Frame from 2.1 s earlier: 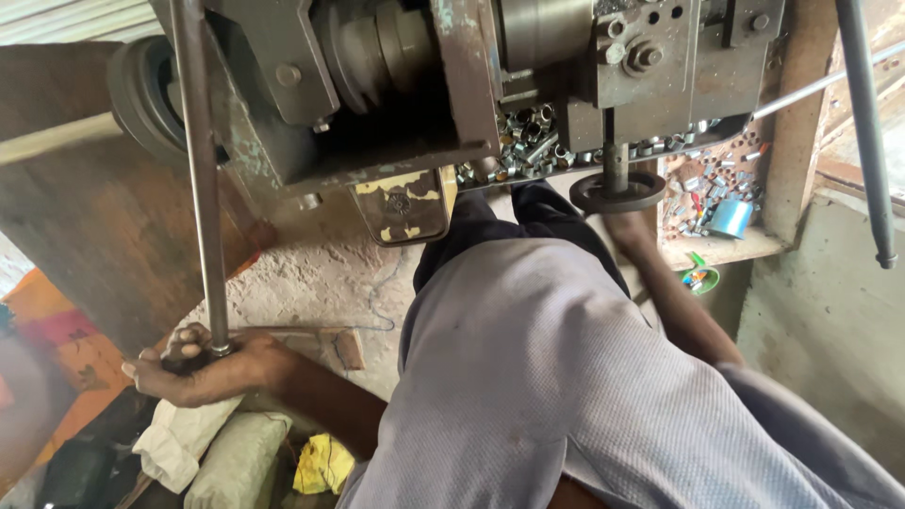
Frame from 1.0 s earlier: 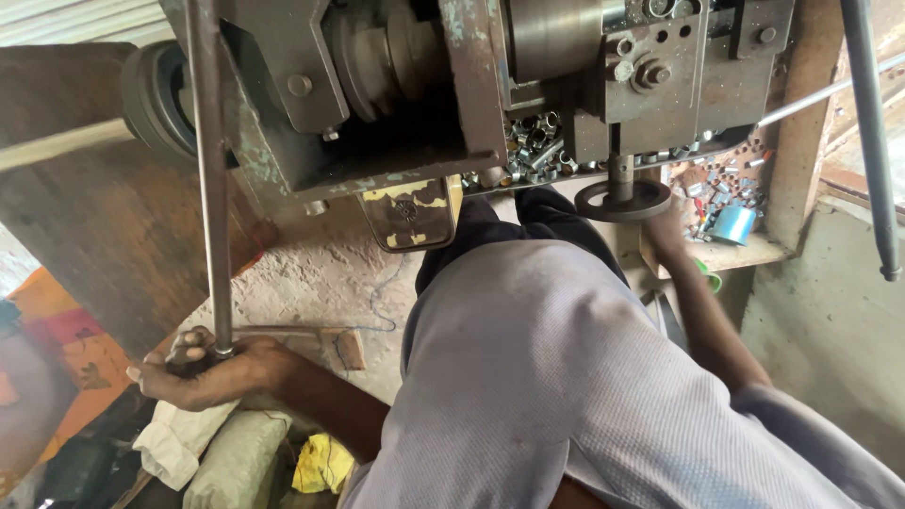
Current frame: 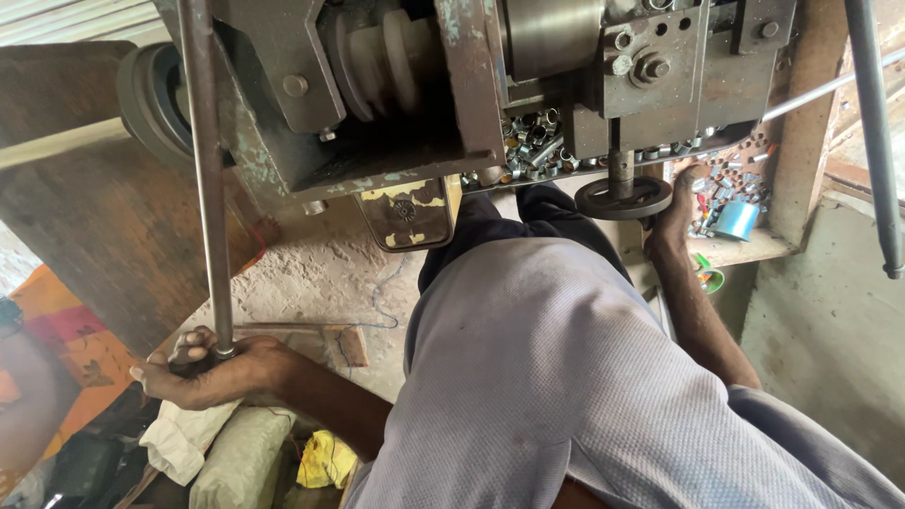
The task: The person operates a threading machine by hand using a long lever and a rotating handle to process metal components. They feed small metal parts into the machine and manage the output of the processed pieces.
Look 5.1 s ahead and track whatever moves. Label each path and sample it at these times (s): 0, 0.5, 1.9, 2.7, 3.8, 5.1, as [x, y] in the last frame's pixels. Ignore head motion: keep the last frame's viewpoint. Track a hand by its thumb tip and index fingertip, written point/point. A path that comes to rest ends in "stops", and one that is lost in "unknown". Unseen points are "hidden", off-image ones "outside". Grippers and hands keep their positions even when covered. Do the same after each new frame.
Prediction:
right hand: [702, 173]/[641, 183] [604, 200]/[598, 194] [695, 186]/[647, 189] [678, 188]/[638, 201] [610, 230]/[603, 233] [683, 188]/[635, 202]

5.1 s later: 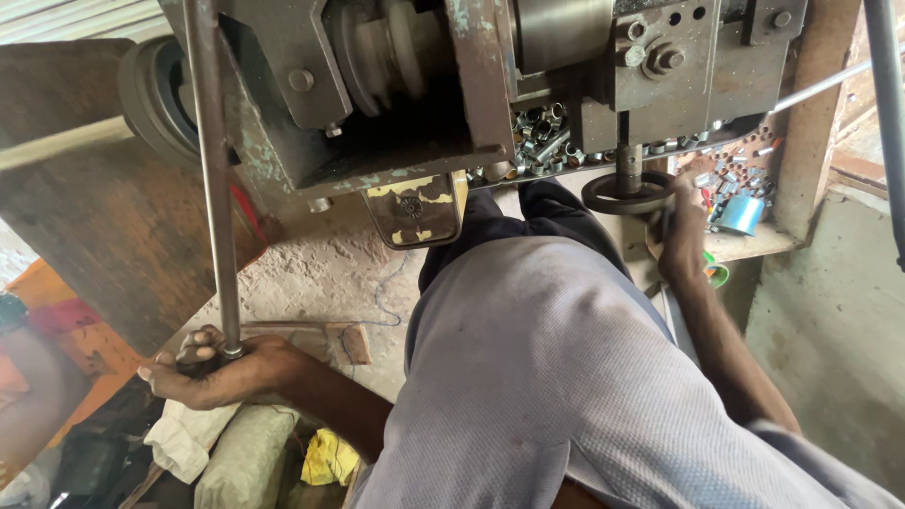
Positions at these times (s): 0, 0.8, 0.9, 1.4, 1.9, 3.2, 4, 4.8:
left hand: [148, 373]/[175, 360] [168, 379]/[186, 355] [159, 375]/[179, 354] [143, 377]/[165, 360] [149, 375]/[165, 359] [185, 383]/[186, 362] [147, 378]/[172, 364] [148, 378]/[163, 360]
right hand: [686, 187]/[638, 201] [623, 201]/[616, 198] [605, 207]/[603, 206] [594, 212]/[593, 219] [711, 171]/[652, 179] [627, 203]/[624, 195] [626, 222]/[616, 228] [703, 172]/[647, 180]

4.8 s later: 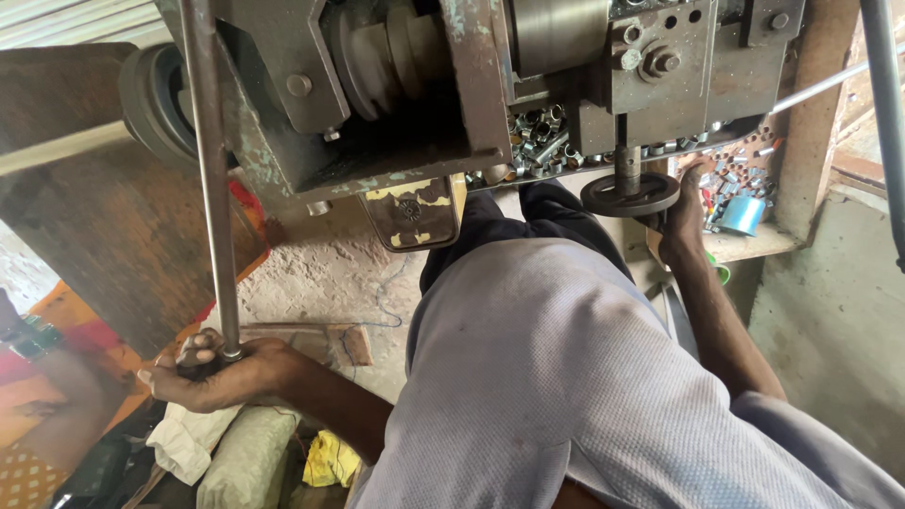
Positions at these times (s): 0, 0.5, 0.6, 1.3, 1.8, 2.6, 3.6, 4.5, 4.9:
right hand: [704, 170]/[648, 179] [651, 205]/[640, 200] [639, 235]/[624, 229] [651, 212]/[638, 211] [705, 175]/[654, 179] [679, 183]/[638, 199] [598, 213]/[600, 214] [714, 165]/[655, 179] [706, 167]/[652, 180]

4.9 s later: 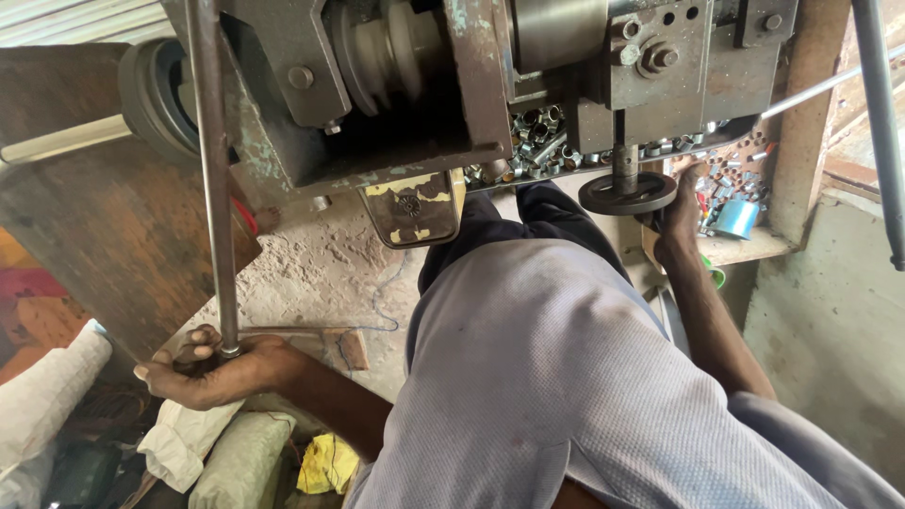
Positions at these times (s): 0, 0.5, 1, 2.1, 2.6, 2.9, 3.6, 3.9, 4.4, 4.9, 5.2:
right hand: [700, 171]/[647, 183] [644, 202]/[630, 204] [605, 204]/[602, 200] [706, 173]/[648, 185] [626, 202]/[606, 214] [653, 200]/[636, 193] [600, 226]/[595, 236] [603, 207]/[600, 202] [710, 174]/[652, 180] [692, 187]/[641, 194] [600, 202]/[603, 218]

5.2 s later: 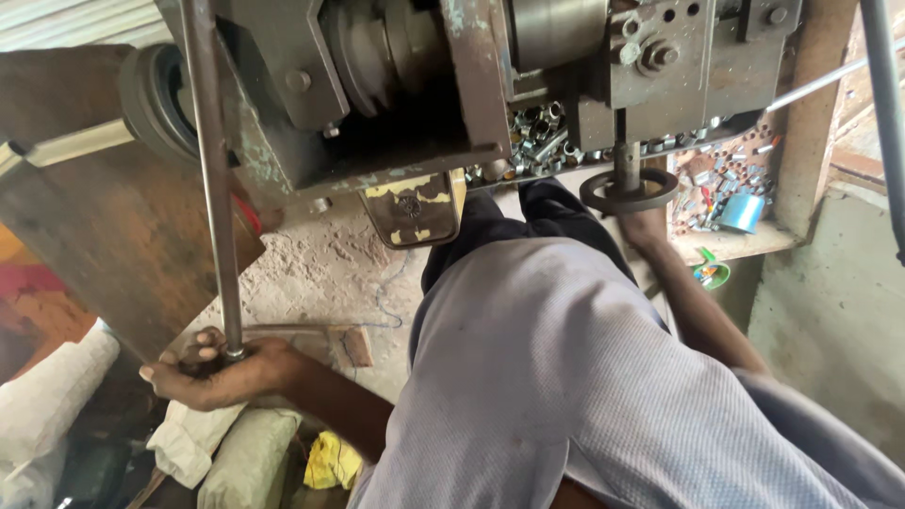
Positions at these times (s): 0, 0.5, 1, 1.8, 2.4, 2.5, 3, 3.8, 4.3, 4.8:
long steel lever: [215, 177] [238, 181] [212, 180] [213, 179] [216, 180] [212, 178] [234, 178] [216, 180] stops
left hand: [149, 379]/[179, 366] [180, 387]/[192, 363] [145, 385]/[169, 367] [144, 384]/[173, 367] [146, 381]/[170, 365] [146, 382]/[171, 366] [169, 388]/[191, 363] [140, 389]/[172, 368] [141, 391]/[173, 369] [144, 384]/[173, 365]
right hand: [600, 202]/[604, 217] [624, 201]/[608, 197] [630, 204]/[619, 193] [704, 175]/[647, 183] [601, 197]/[598, 205] [637, 203]/[626, 205] [617, 206]/[620, 199] [686, 182]/[644, 186] [703, 173]/[643, 184] [587, 205]/[586, 208]

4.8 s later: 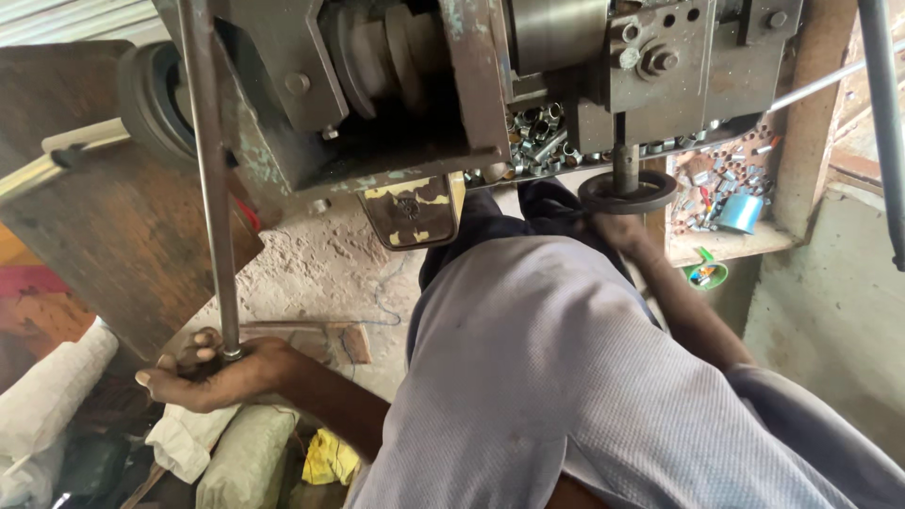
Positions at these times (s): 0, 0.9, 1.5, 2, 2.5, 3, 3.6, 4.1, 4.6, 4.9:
long steel lever: [212, 177] [211, 175] [216, 176] [219, 174] [218, 178] [233, 179] [213, 174] stops
left hand: [144, 383]/[172, 364] [137, 384]/[170, 363] [139, 387]/[175, 367] [144, 385]/[177, 362] [145, 386]/[181, 366] [181, 384]/[182, 367] [138, 384]/[172, 366] stops
right hand: [588, 204]/[587, 206] [636, 217]/[611, 233] [706, 174]/[652, 177] [709, 168]/[647, 179] [617, 202]/[611, 199] [621, 200]/[610, 196] [602, 211]/[596, 213] [712, 170]/[648, 176] [696, 183]/[641, 191] [611, 199]/[606, 197]

